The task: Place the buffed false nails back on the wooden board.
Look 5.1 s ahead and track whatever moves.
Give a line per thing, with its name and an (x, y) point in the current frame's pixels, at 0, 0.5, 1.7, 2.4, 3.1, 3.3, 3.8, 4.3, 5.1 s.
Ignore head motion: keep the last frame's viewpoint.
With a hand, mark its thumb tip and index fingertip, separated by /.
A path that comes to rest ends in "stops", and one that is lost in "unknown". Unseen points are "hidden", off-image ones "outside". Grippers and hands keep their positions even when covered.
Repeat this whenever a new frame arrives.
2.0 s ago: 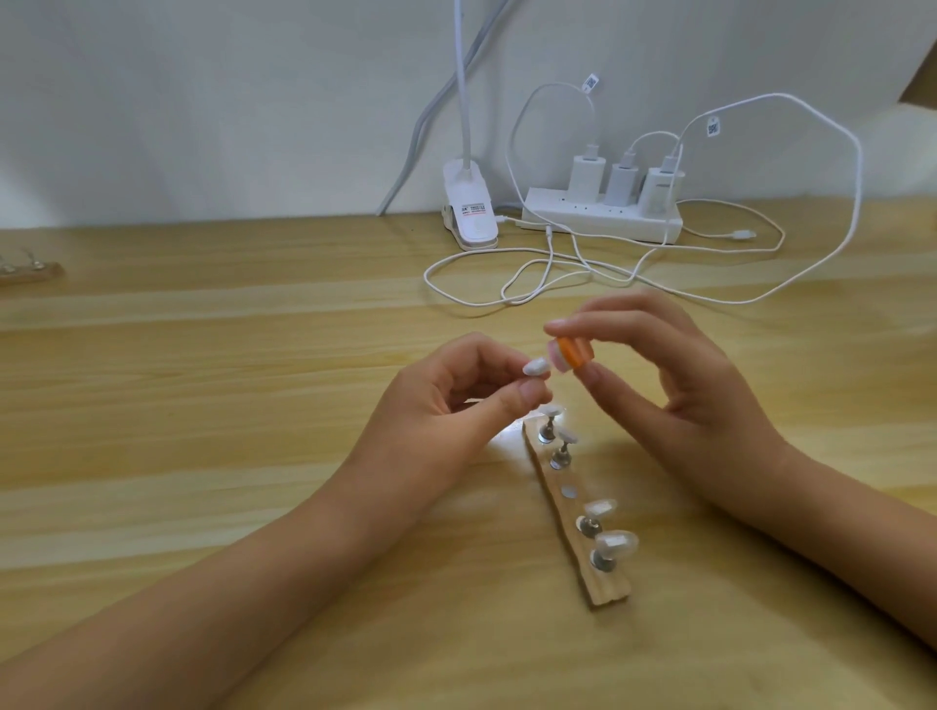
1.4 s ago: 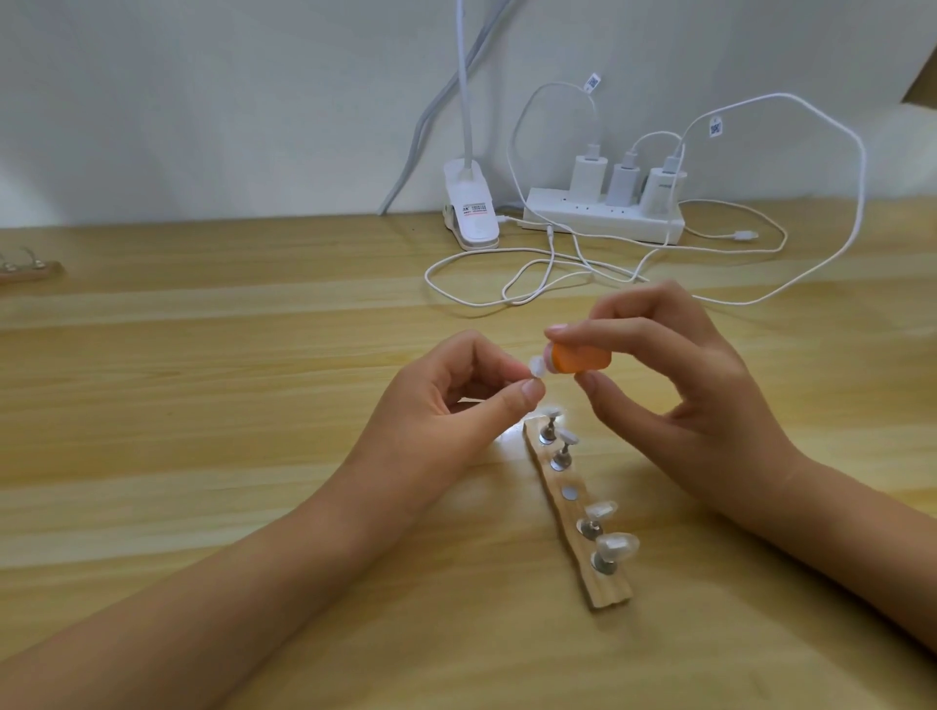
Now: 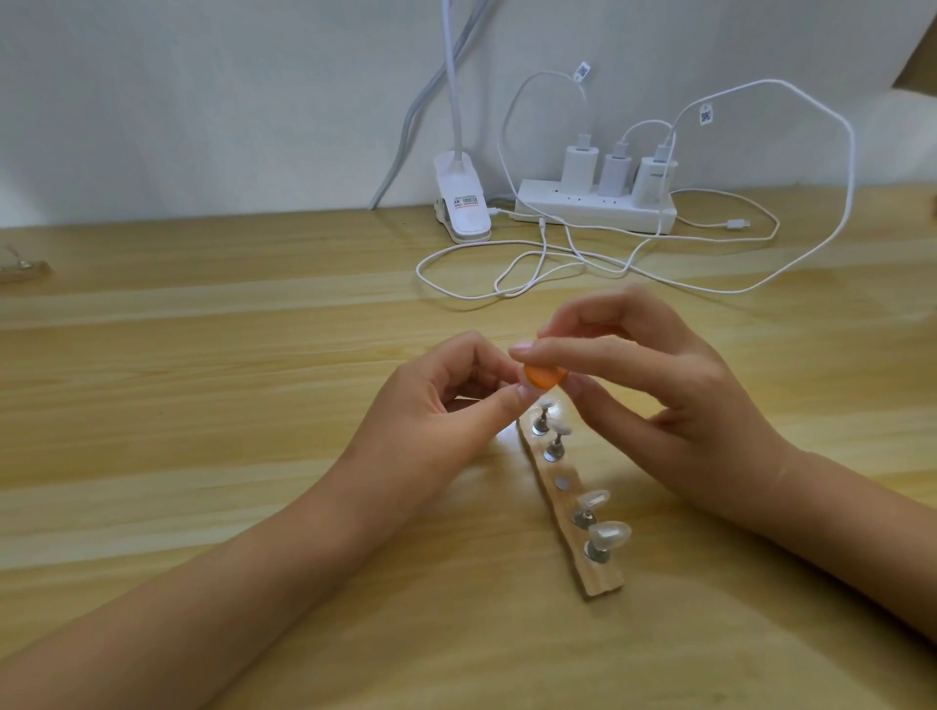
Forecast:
orange and pink nail buffer: (545, 375) (561, 353) (601, 300) (586, 308) (548, 367) (554, 357) (552, 354) stops
false nail on metal stand: hidden (528, 359) (573, 471) stops
false nail on metal stand: (589, 508) (589, 508) (592, 505) (535, 369) (529, 381) (538, 375) (538, 374) (539, 374) (532, 366)
left hand: (552, 386)/(534, 398) (543, 377)/(529, 373) (581, 503)/(582, 499) (537, 396)/(542, 382) (526, 388)/(536, 390) (532, 391)/(540, 391) (522, 385)/(542, 391) (523, 386)/(539, 389) (518, 381)/(539, 381)
right hand: (566, 365)/(525, 336) (569, 360)/(549, 317) (605, 314)/(586, 282) (606, 312)/(571, 291) (561, 368)/(527, 340) (571, 362)/(533, 336) (563, 363)/(531, 329) (563, 361)/(531, 335) (554, 362)/(530, 325)

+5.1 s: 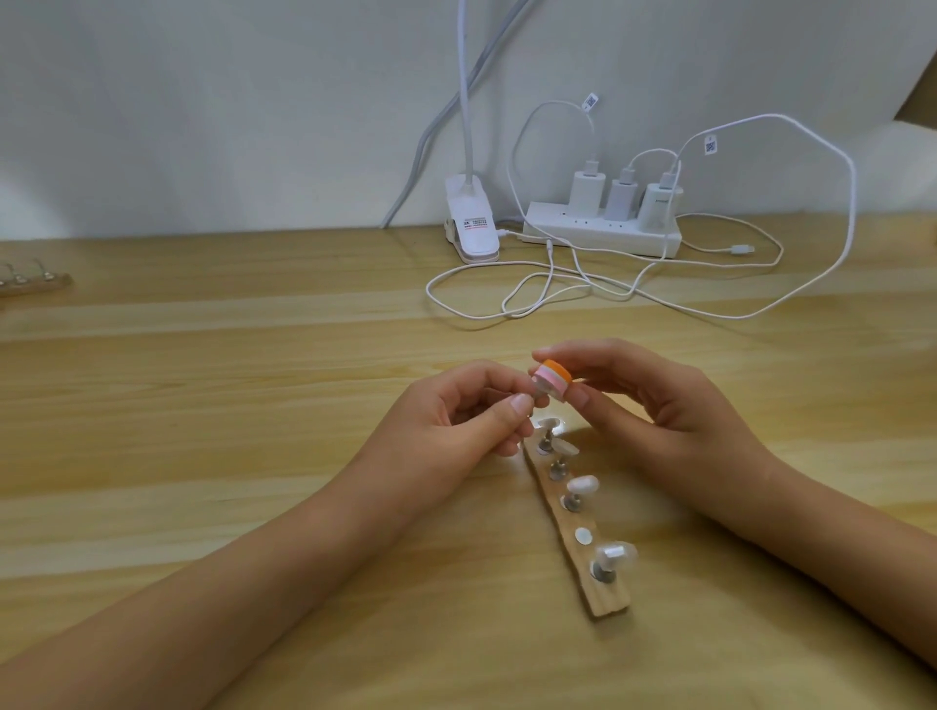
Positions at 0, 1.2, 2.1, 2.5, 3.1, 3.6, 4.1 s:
orange and pink nail buffer: (552, 378) (552, 392) (556, 383) (548, 391) (554, 388) (553, 389) (597, 342)
right hand: (560, 385)/(537, 349) (568, 392)/(537, 368) (566, 390)/(536, 362) (566, 393)/(532, 366) (563, 393)/(536, 361) (562, 393)/(538, 362) (604, 350)/(583, 303)

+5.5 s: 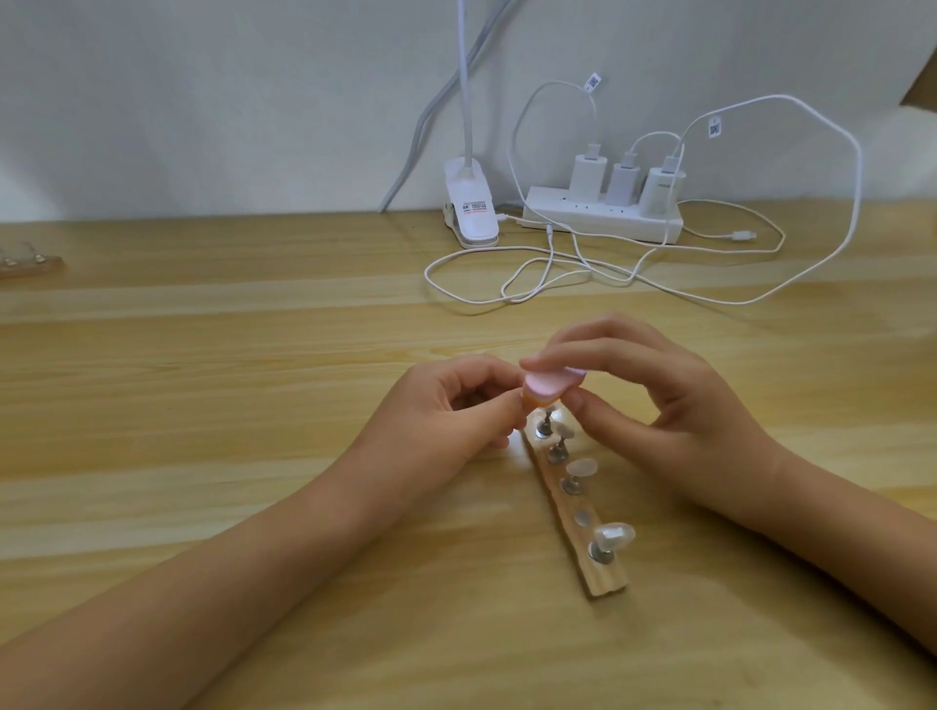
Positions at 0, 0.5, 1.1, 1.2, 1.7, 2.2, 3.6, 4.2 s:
orange and pink nail buffer: (552, 384) (554, 379) (558, 361) (564, 358) (565, 357) (572, 349) (550, 380) (569, 369)
left hand: (538, 396)/(552, 397) (533, 388)/(550, 387) (527, 386)/(545, 388) (530, 386)/(545, 390) (527, 385)/(546, 389) (519, 383)/(534, 407) (529, 380)/(543, 417) (517, 378)/(536, 406)
right hand: (567, 391)/(531, 361) (563, 387)/(534, 355) (558, 377)/(543, 343) (562, 374)/(545, 343) (564, 374)/(549, 344) (573, 368)/(556, 337) (563, 383)/(537, 348) (566, 388)/(556, 353)

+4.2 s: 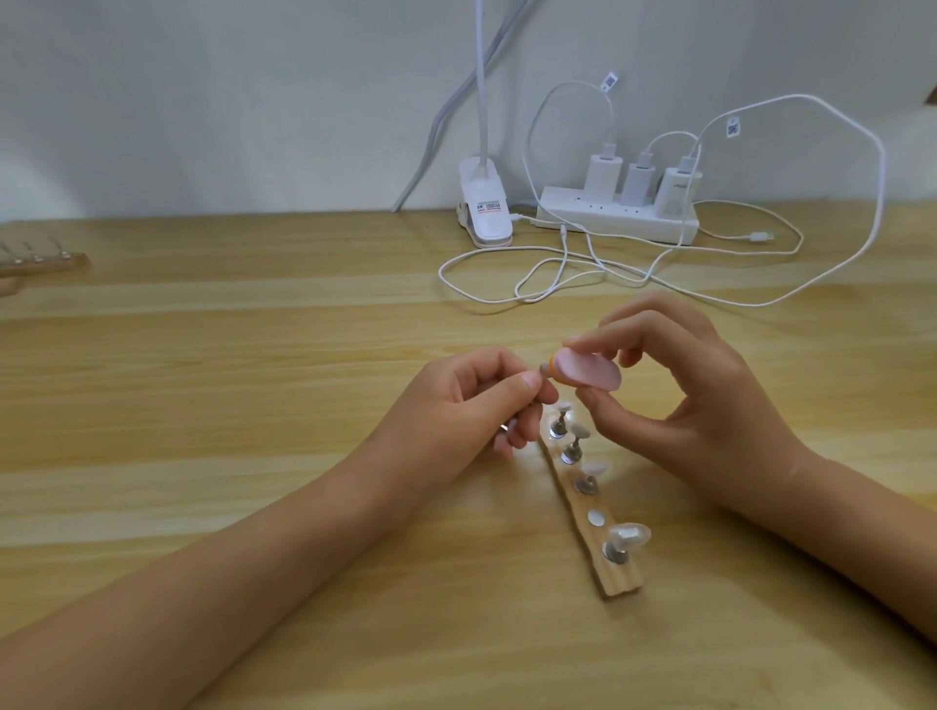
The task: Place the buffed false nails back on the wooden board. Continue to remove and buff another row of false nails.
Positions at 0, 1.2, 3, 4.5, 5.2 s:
orange and pink nail buffer: (584, 369) (606, 342) hidden hidden (641, 297)
false nail on metal stand: (545, 372) (511, 343) hidden hidden (605, 429)
wooden board with nail stands: (590, 502) (590, 502) (590, 502) (590, 502) (593, 432)
left hand: (532, 377)/(551, 405) (515, 355)/(530, 351) unknown
right hand: (581, 388)/(572, 353) (600, 363)/(587, 329) unknown

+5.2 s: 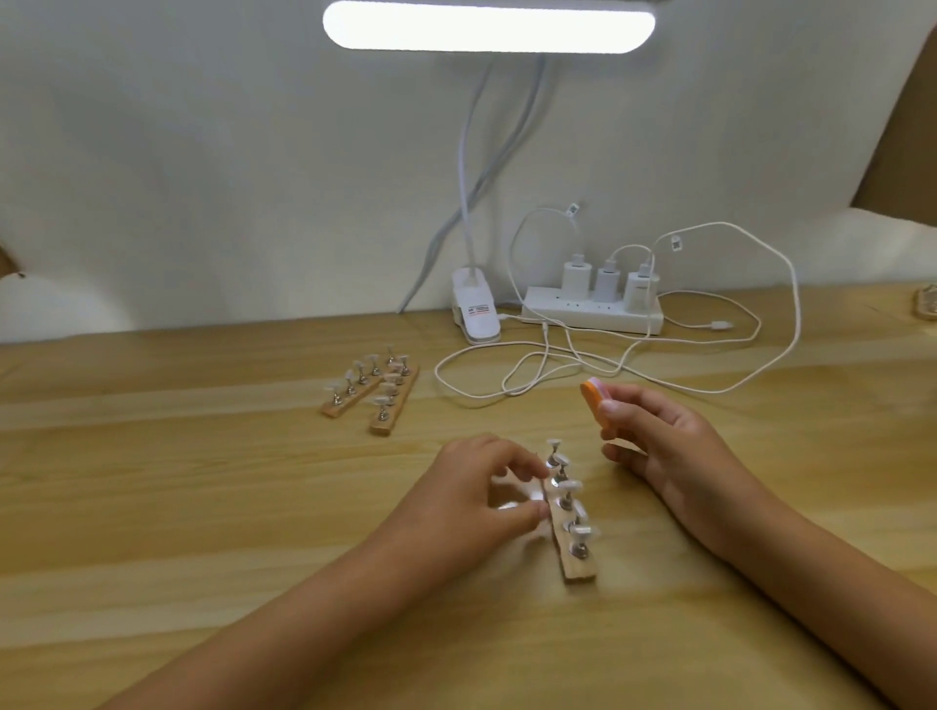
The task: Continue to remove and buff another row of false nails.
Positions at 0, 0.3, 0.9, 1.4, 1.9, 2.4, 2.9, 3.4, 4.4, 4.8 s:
orange and pink nail buffer: (596, 401) (605, 396) (606, 389) (550, 451) (547, 459) (574, 432) (574, 424) (551, 447) stops
false nail on metal stand: (577, 517) (578, 512) (516, 438) (535, 459) (537, 457) (539, 456) (545, 450) (538, 460) stops
left hand: (556, 508)/(563, 474) (588, 532)/(585, 524) (526, 456)/(525, 442) (543, 469)/(543, 463) (536, 471)/(543, 468) (538, 467)/(546, 465) (535, 464)/(545, 453) (538, 472)/(542, 470) (537, 472)/(533, 489) (532, 476)/(538, 493)
right hand: (605, 407)/(581, 389) (613, 399)/(589, 383) (610, 390)/(596, 377) (552, 455)/(535, 428) (557, 463)/(535, 433) (576, 440)/(561, 413) (571, 445)/(605, 421) (553, 464)/(537, 422) (553, 466)/(528, 434) (566, 457)/(530, 428)

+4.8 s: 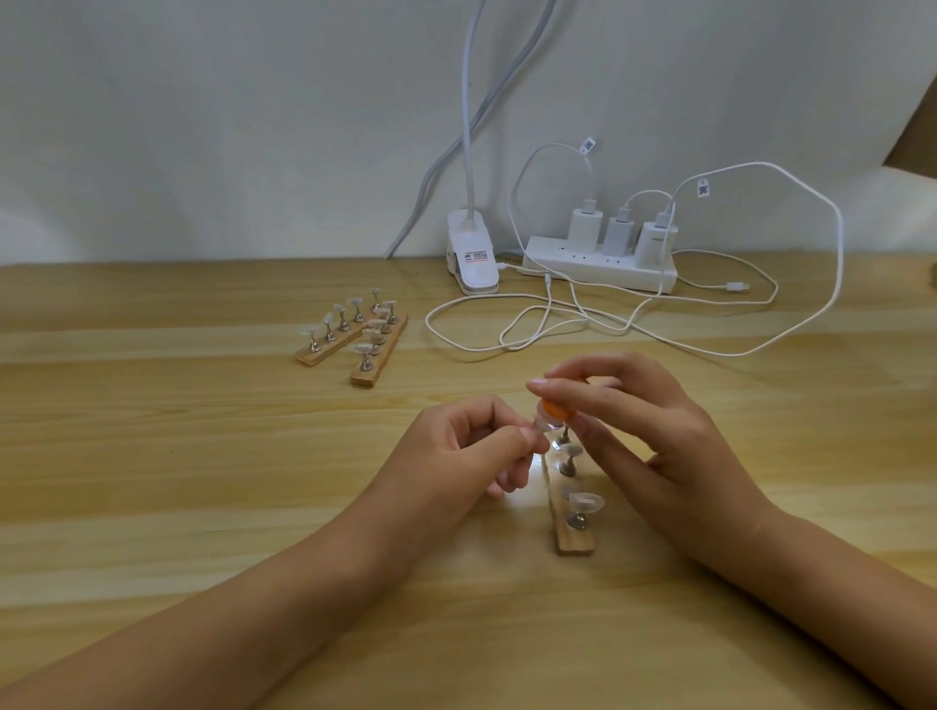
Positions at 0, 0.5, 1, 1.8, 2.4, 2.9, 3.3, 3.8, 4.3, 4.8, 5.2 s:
orange and pink nail buffer: (556, 411) (565, 404) (573, 403) (563, 406) (569, 399) (558, 408) (560, 410) (573, 400) (554, 420) (557, 416) (570, 400)
left hand: (538, 436)/(545, 455) (539, 422)/(559, 431) (536, 423)/(548, 417) (546, 427)/(554, 422) (546, 426)/(553, 427) (546, 431)/(555, 424) (549, 432)/(555, 427) (545, 430)/(554, 427) (551, 434)/(556, 429) (547, 430)/(552, 421) (542, 429)/(550, 430)

